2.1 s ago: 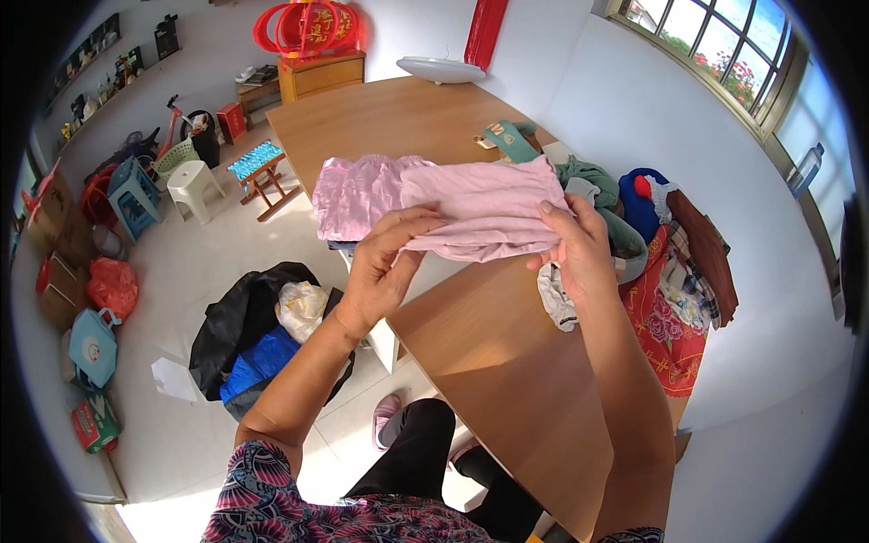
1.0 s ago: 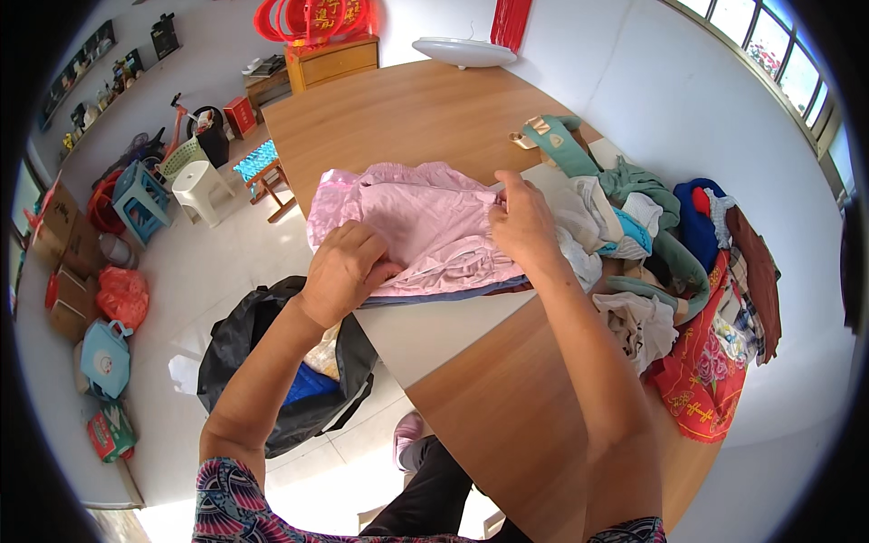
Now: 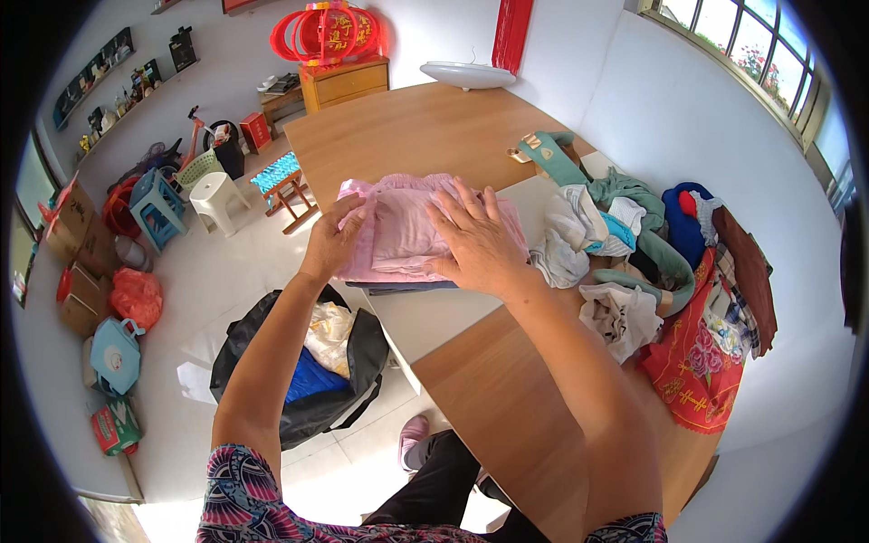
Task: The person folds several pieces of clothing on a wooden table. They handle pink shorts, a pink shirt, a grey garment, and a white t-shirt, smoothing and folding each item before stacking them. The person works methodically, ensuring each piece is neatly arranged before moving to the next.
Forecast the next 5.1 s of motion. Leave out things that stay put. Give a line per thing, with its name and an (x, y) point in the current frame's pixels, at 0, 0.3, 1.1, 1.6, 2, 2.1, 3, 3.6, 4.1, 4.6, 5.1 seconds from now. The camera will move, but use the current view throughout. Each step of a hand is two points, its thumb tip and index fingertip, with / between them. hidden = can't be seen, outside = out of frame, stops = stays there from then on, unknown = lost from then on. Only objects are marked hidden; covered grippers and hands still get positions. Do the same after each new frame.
plain pink shorts: (411, 228) (430, 220) (517, 184) (599, 213) (504, 181) (453, 218) (389, 237) (411, 275) stops
shiny pink patterned garment: (356, 238) (353, 232) (414, 221) (489, 153) (376, 111) (332, 125) (258, 160) (438, 234) (434, 250) (440, 208) (446, 211)
left hand: (368, 217)/(363, 203) (333, 233)/(337, 251) (359, 195)/(361, 192) (423, 71)/(428, 71) (274, 18)/(291, 15) (244, 43)/(258, 38) (194, 97)/(207, 89) (346, 206)/(345, 182) (357, 278)/(340, 272) (349, 209)/(353, 208) (352, 212)/(353, 211)
right hand: (431, 260)/(435, 205) (390, 275)/(394, 225) (571, 170)/(536, 161) (656, 209)/(624, 187) (507, 186)/(493, 169) (410, 230)/(414, 198) (406, 254)/(410, 233) (452, 284)/(444, 265) (497, 300)/(477, 304) (540, 206)/(539, 202) (541, 207)/(539, 208)

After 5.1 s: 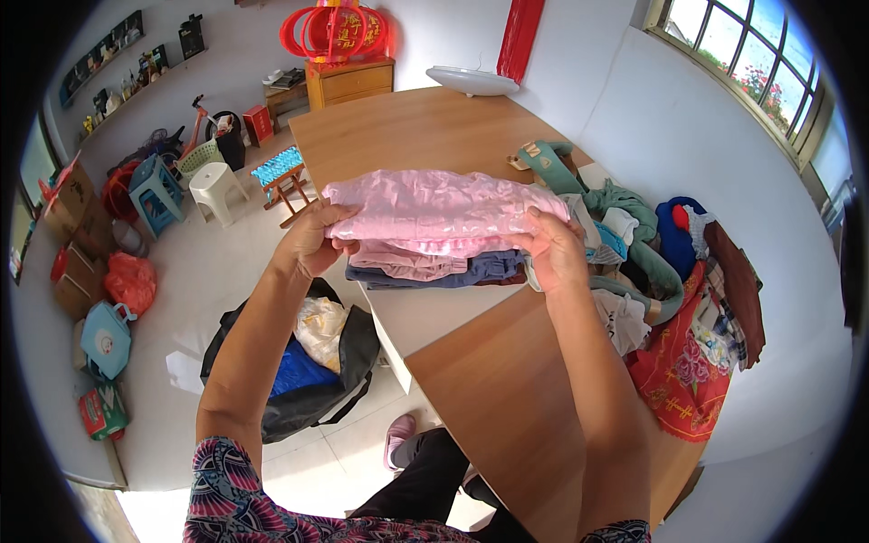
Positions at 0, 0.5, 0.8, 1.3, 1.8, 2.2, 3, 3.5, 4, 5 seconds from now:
shiny pink patterned garment: (441, 210) (430, 233) (425, 230) (425, 226) (430, 242) (432, 253) (439, 169) (528, 277) (517, 267) (517, 267)
slate blue garment: (468, 270) (468, 270) (468, 270) (468, 270) (468, 270) (468, 270) (441, 189) (385, 211) hidden hidden
maroon garment: (505, 278) hidden hidden hidden hidden hidden (457, 209) (463, 202) (500, 214) (500, 214)
grey trousers: hidden hidden hidden hidden hidden hidden (446, 293) (431, 266) (419, 259) (381, 258)
left hand: (351, 208)/(351, 207) (365, 248)/(362, 242) (351, 304)/(354, 236) (357, 289)/(384, 243) (355, 285)/(374, 254) (371, 319)/(391, 269) (358, 227)/(380, 204) (371, 211)/(368, 216) (329, 291)/(331, 278) (262, 250)/(262, 235)
right hand: (532, 212)/(530, 212) (514, 268)/(515, 272) (507, 302)/(511, 246) (498, 249)/(495, 229) (520, 272)/(510, 252) (493, 290)/(480, 265) (544, 230)/(512, 188) (505, 215)/(510, 194) (412, 310)/(420, 275) (412, 289)/(409, 260)

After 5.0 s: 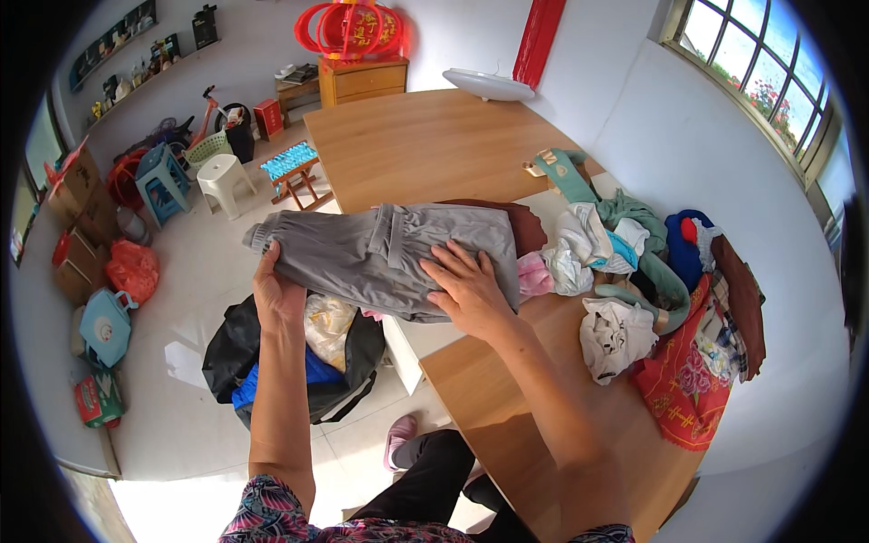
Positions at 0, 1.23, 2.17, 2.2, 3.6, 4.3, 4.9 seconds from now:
shiny pink patterned garment: (534, 274) (534, 274) (534, 274) (534, 274) (482, 295) (478, 308) (511, 310)
slate blue garment: hidden hidden hidden hidden (427, 289) (426, 317) (477, 344)
maroon garment: (523, 224) (523, 224) (523, 224) (523, 224) (422, 272) (423, 297) (535, 240)
grey trousers: (401, 258) (439, 256) (447, 258) (445, 260) (456, 229) (447, 248) (465, 254)
left hand: (278, 244)/(279, 228) (430, 304)/(389, 237) (416, 321)/(416, 286) (408, 309)/(404, 275) (395, 222)/(366, 210) (381, 260)/(354, 227) (474, 292)/(476, 232)
right hand: (431, 290)/(428, 261) (455, 259)/(474, 235) (394, 239)/(398, 203) (404, 239)/(413, 200) (514, 215)/(533, 223) (514, 240)/(528, 230) (634, 337)/(646, 327)

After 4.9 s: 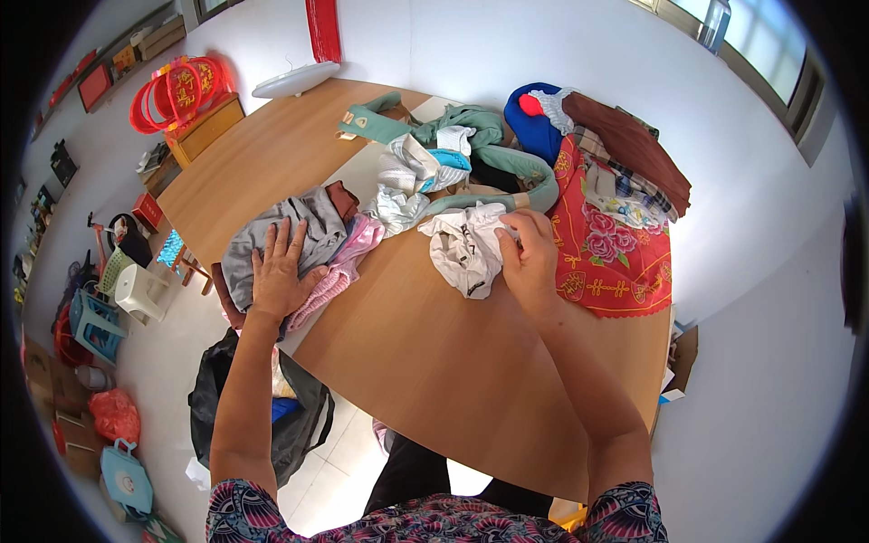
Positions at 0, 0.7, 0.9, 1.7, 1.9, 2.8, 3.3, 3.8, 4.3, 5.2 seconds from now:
white t-shirt with black characters: (466, 247) (559, 381) (577, 404) (639, 404) (662, 370) (595, 400) (606, 438) (564, 430) (540, 419) (543, 450)
left hand: (324, 274)/(299, 222) (329, 269)/(316, 224) (515, 391)/(533, 353) (571, 243)/(582, 235) (571, 243)/(595, 239) (511, 343)/(508, 340) (474, 327)/(477, 321) (435, 320)/(438, 315) (490, 341)/(493, 327) (455, 415)/(480, 392)
right hand: (488, 237)/(495, 221) (608, 409)/(616, 411) (613, 448)/(619, 449) (691, 428)/(692, 426) (697, 408)/(696, 408) (640, 434)/(644, 438) (682, 441)/(683, 439) (622, 447)/(620, 440) (605, 371)/(609, 359) (553, 483)/(565, 460)

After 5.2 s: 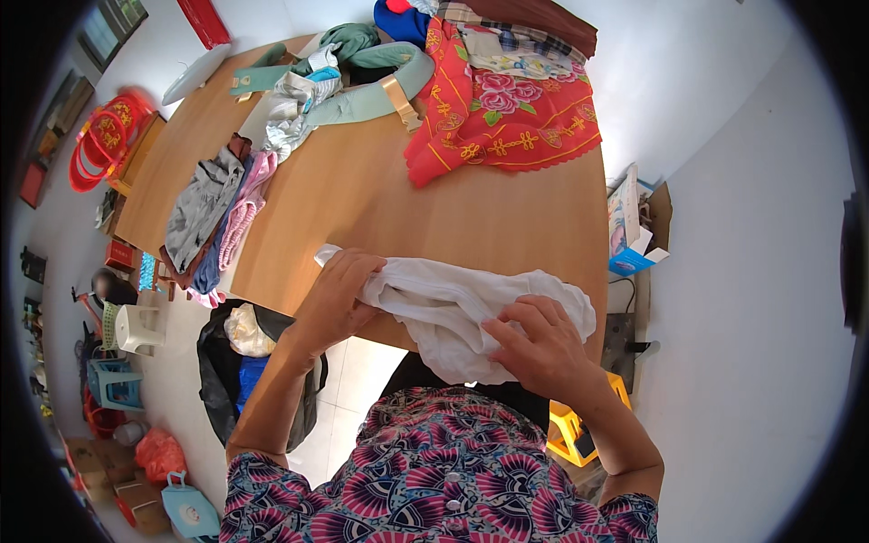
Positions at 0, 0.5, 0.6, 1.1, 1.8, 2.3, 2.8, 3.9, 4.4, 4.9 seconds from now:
white t-shirt with black characters: (462, 312) (456, 310) (457, 312) (491, 274) (509, 199) (414, 209) (471, 261) (465, 260) stops
left hand: (374, 299)/(382, 265) (365, 287)/(373, 271) (367, 287)/(371, 272) (328, 182)/(324, 155) (289, 81)/(267, 71) outside (520, 307)/(541, 263) (509, 279)/(518, 213) (506, 281)/(516, 211) (353, 273)/(340, 233)
right hand: (498, 354)/(494, 321) (497, 330)/(500, 314) (496, 327)/(504, 314) (639, 212)/(650, 201) (698, 161)/(714, 149) (583, 234)/(584, 228) (599, 331)/(598, 319) (505, 159)/(512, 151) (488, 202)/(494, 157) (516, 238)/(521, 193)

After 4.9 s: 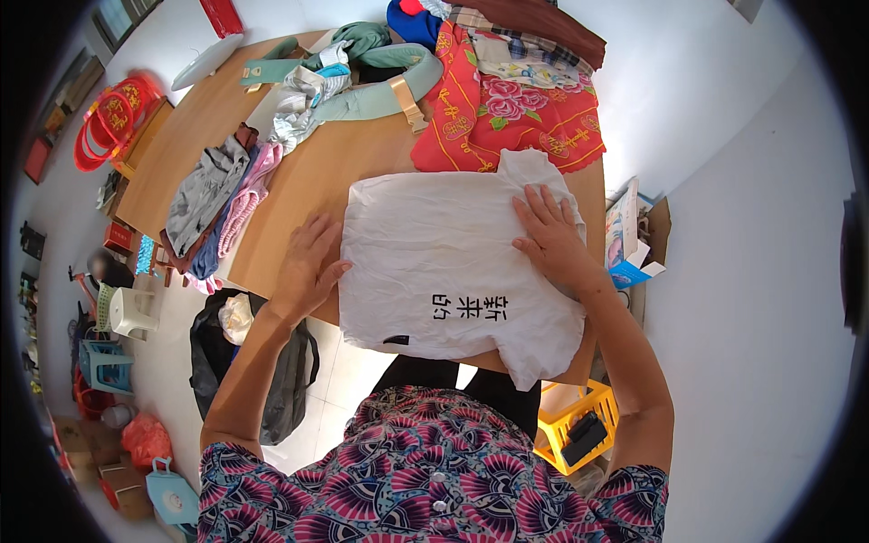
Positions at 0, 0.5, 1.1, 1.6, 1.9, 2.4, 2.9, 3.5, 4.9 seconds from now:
white t-shirt with black characters: (459, 265) (464, 267) (459, 283) (464, 248) (472, 246) (468, 246) (452, 246) (461, 243) (448, 252)
left hand: (352, 269)/(341, 229) (370, 345)/(358, 327) (333, 337)/(335, 325) (359, 217)/(348, 196) (382, 232)/(382, 200) (480, 288)/(499, 239) (461, 253)/(472, 221) (373, 201)/(366, 197) (360, 274)/(356, 218)
right hand: (514, 243)/(521, 200) (541, 378)/(548, 363) (558, 361)/(558, 352) (550, 196)/(548, 187) (548, 212)/(553, 180) (549, 185)/(557, 160) (516, 252)/(514, 209) (577, 265)/(590, 244) (527, 292)/(537, 238)

